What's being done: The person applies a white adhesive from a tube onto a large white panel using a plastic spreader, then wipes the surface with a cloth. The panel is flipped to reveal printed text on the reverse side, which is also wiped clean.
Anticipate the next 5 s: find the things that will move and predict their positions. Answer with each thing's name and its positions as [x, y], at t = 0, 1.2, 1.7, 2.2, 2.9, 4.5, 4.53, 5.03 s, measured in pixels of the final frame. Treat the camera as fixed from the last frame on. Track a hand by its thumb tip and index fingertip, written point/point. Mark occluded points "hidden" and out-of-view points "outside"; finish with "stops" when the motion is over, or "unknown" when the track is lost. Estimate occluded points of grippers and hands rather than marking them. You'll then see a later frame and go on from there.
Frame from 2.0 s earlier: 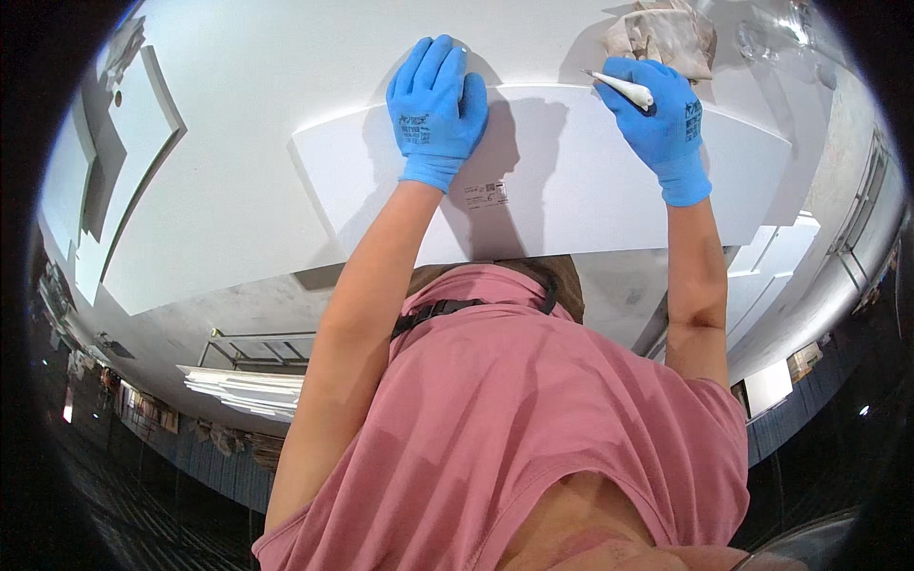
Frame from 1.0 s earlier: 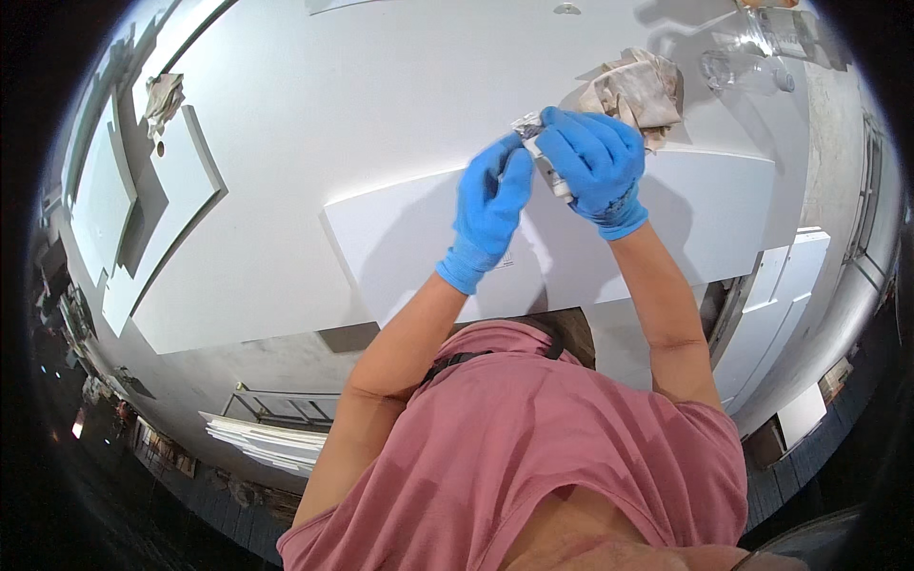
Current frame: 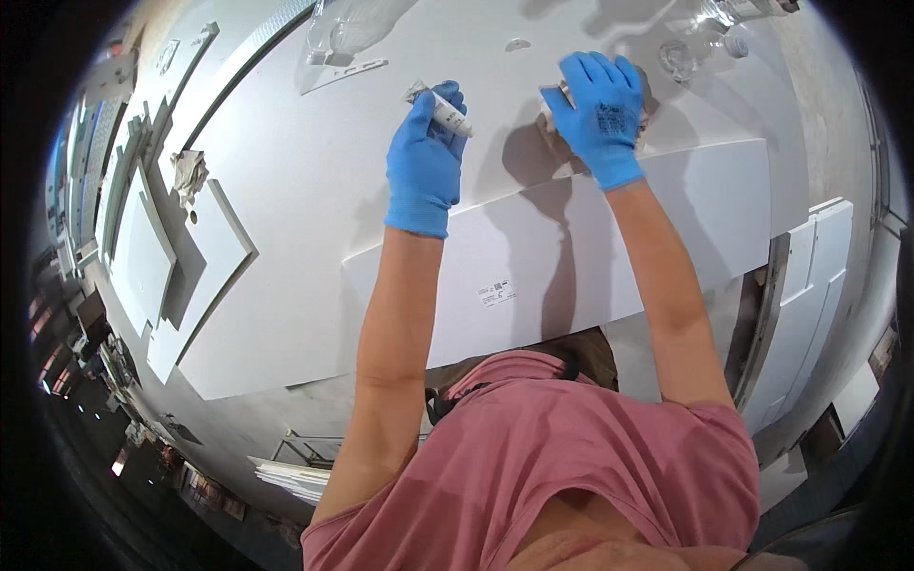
white adhesive tube: [443, 111] [435, 129] [444, 146] [439, 157] [447, 154] [486, 20] [486, 20] hidden
white plastic spreader: [344, 76] [344, 76] [344, 76] [344, 76] [344, 76] [336, 76] [340, 77] [586, 226]
small white tube cap: [517, 44] [479, 139] [478, 167] [476, 163] [482, 166] [515, 31] [515, 31] hidden
left hand: [421, 99]/[444, 89] [427, 125]/[433, 108] [435, 142]/[445, 128] [428, 155]/[437, 137] [442, 153]/[451, 135] [431, 176]/[395, 148] stops
right hand: [544, 88]/[563, 73] [480, 147]/[485, 98] [481, 171]/[469, 107] [474, 173]/[477, 141] [484, 163]/[485, 178] [364, 81]/[372, 77] [363, 78]/[373, 74] [589, 236]/[589, 228]

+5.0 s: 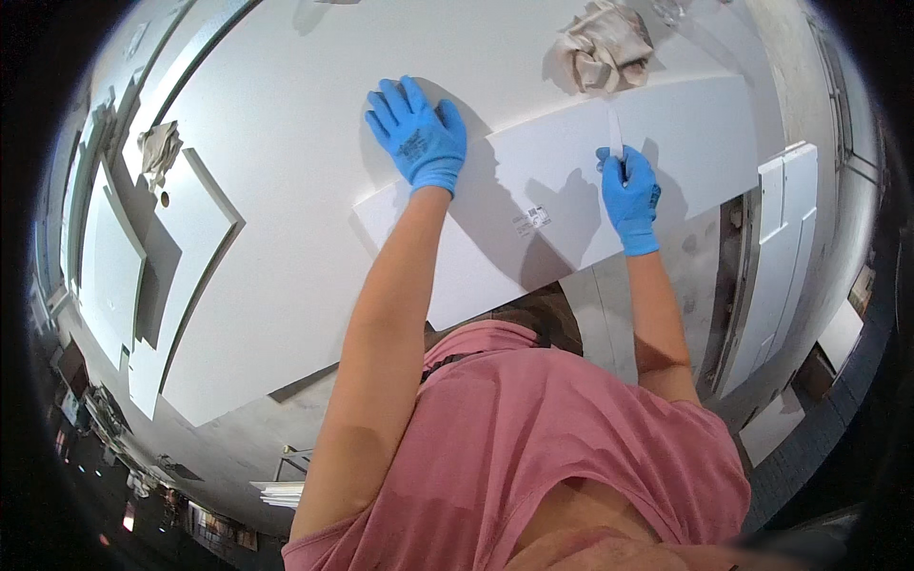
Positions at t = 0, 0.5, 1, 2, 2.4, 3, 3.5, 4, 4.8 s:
white plastic spreader: [615, 140] [612, 153] [620, 154] [587, 126] [582, 124] [527, 155] [560, 156] [580, 127] [575, 130]
right hand: [611, 156]/[608, 150] [608, 161]/[608, 162] [604, 160]/[607, 140] [587, 134]/[589, 131] [583, 133]/[585, 130] [526, 162]/[527, 160] [554, 163]/[550, 157] [574, 139]/[576, 135] [575, 138]/[578, 139]

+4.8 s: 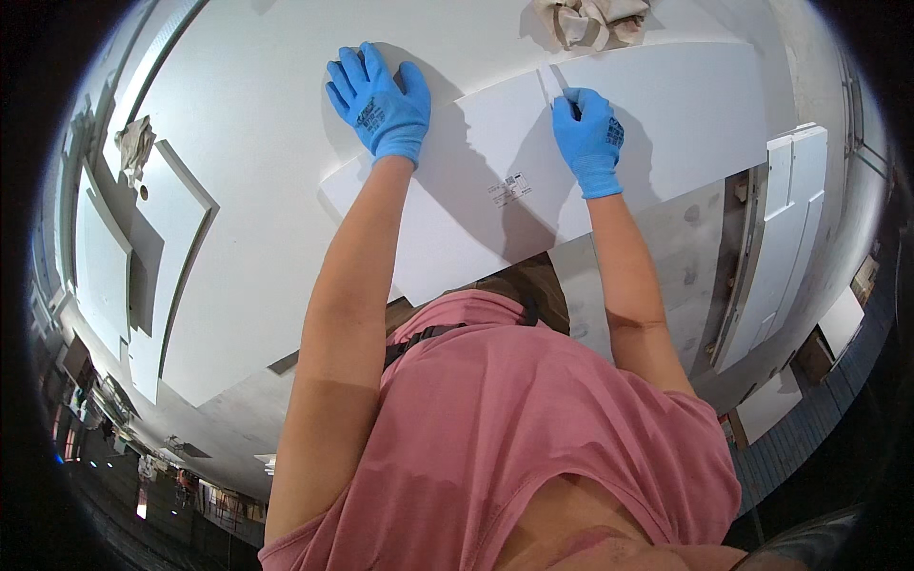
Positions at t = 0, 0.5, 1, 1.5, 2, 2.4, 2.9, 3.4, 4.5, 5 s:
white adhesive tube: hidden hidden hidden hidden hidden hidden hidden hidden [496, 88] [459, 150]
white plastic spreader: [554, 90] [557, 87] [556, 86] [541, 99] [516, 121] [526, 120] [589, 130] [589, 97] [570, 103] [565, 198]
small white tube cap: hidden hidden hidden hidden hidden hidden hidden hidden [440, 69] [405, 123]
left hand: [408, 67]/[366, 44] [410, 65]/[367, 43] [407, 65]/[371, 45] [474, 109]/[480, 88] [504, 128]/[520, 122] [510, 124]/[525, 124] [439, 83]/[436, 65] outside [449, 84]/[463, 37] [408, 149]/[472, 104]
right hand: [560, 99]/[564, 100] [561, 96]/[565, 96] [561, 95]/[558, 93] [545, 111]/[548, 101] [531, 145]/[535, 122] [549, 140]/[551, 119] [595, 133]/[581, 126] [594, 113]/[584, 98] [542, 122]/[534, 115] [538, 214]/[533, 172]

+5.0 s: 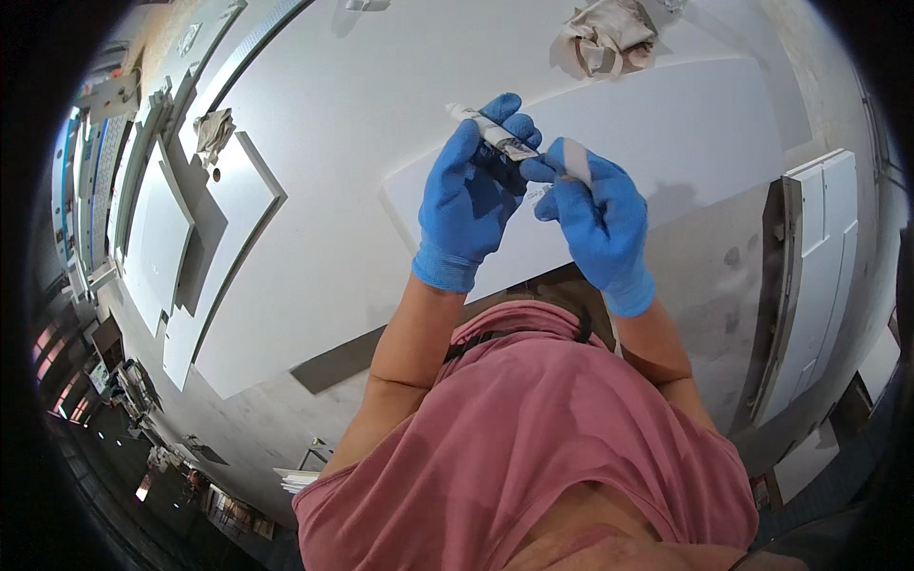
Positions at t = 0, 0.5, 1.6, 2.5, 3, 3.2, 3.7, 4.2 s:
white adhesive tube: [496, 134] [467, 165] [453, 142] [451, 148] [461, 145] [473, 148] stops
white plastic spreader: [578, 168] [557, 201] [506, 209] [517, 204] [508, 214] [535, 215] [550, 204] [550, 198]
small white tube cap: [456, 111] [418, 137] [427, 103] [427, 101] [435, 103] [429, 111] [433, 117] [431, 120]
left hand: [457, 128]/[505, 103] [438, 167]/[475, 120] [430, 140]/[470, 109] [420, 138]/[473, 106] [436, 138]/[478, 108] [450, 134]/[469, 118] [448, 131]/[468, 123] [448, 136]/[464, 131]
right hand: [557, 181]/[551, 149] [566, 211]/[543, 206] [514, 219]/[505, 234] [520, 208]/[507, 229] [516, 211]/[502, 234] [541, 197]/[514, 227] [556, 186]/[524, 202] [557, 180]/[524, 181]

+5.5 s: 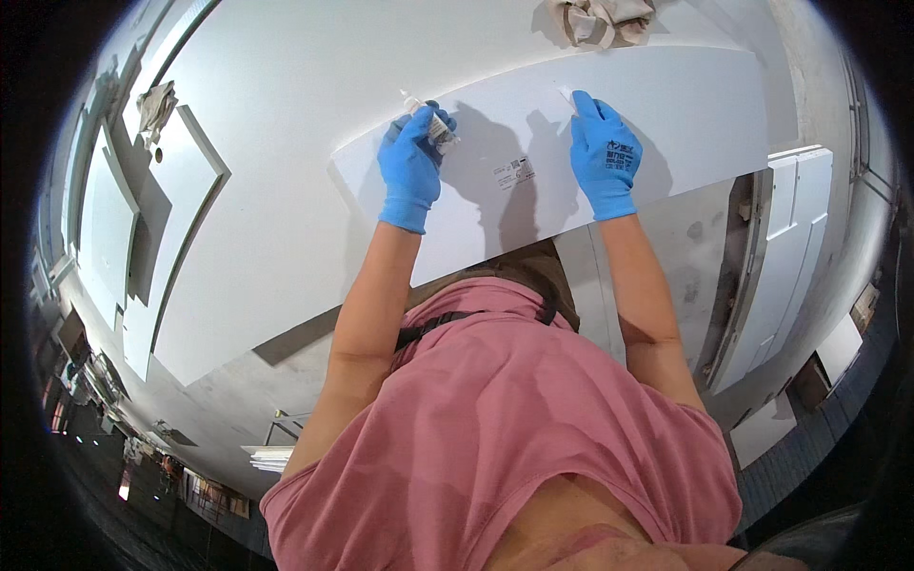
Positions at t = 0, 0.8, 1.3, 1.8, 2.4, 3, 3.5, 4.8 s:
white adhesive tube: [433, 123] [435, 127] [435, 127] [443, 125] [509, 194] [504, 183] [512, 162] [505, 159]
white plastic spreader: [571, 101] [561, 97] [561, 99] [568, 106] [537, 162] [588, 121] [578, 143] [543, 163]
small white tube cap: [407, 97] [409, 100] [408, 99] [422, 100] [525, 181] [563, 143] [596, 112] [596, 112]
left hand: [418, 110]/[427, 107] [419, 111]/[431, 108] [420, 111]/[432, 108] [437, 117]/[445, 112] [514, 195]/[514, 181] [513, 168]/[521, 163] [521, 157]/[523, 141] [507, 167]/[517, 144]
right hand: [579, 120]/[578, 99] [571, 114]/[571, 98] [573, 117]/[573, 101] [563, 114]/[560, 94] [522, 172]/[525, 169] [584, 127]/[604, 127] [574, 152]/[556, 124] [542, 166]/[522, 157]

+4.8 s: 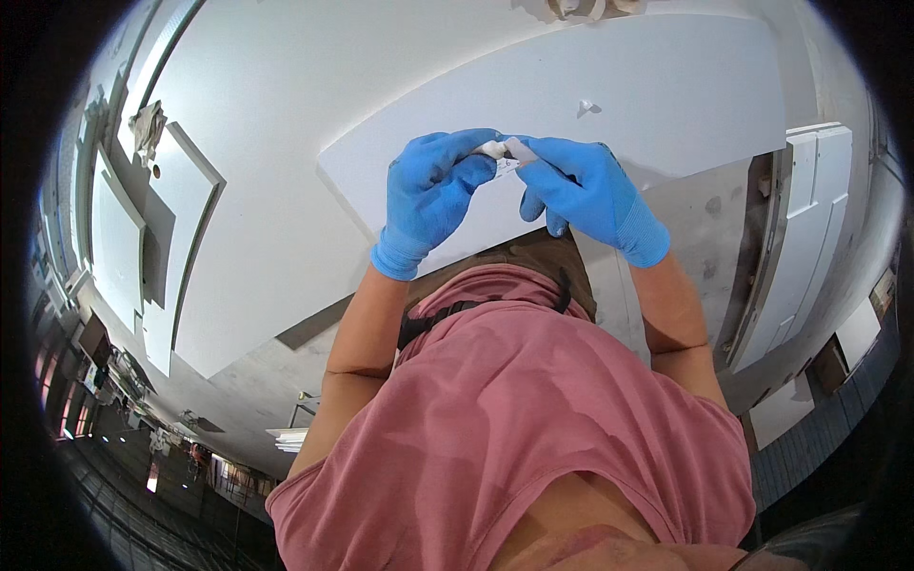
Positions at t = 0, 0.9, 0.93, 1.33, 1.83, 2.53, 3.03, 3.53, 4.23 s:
white adhesive tube: [481, 153] [483, 151] [484, 151] [485, 150] [482, 147] [410, 97] [417, 98] stops
white plastic spreader: [523, 154] [523, 154] [523, 154] [525, 154] [520, 151] [540, 105] [542, 76] stops
left hand: [485, 161]/[494, 136] [481, 158]/[490, 137] [481, 158]/[490, 137] [484, 157]/[494, 137] [479, 151]/[488, 134] [422, 96]/[415, 81] [431, 96]/[419, 80] stops
right hand: [519, 159]/[503, 148] [522, 159]/[501, 153] [523, 162]/[502, 153] [521, 151]/[502, 160] [518, 153]/[498, 153] [538, 118]/[535, 95] [542, 85]/[553, 73] stops

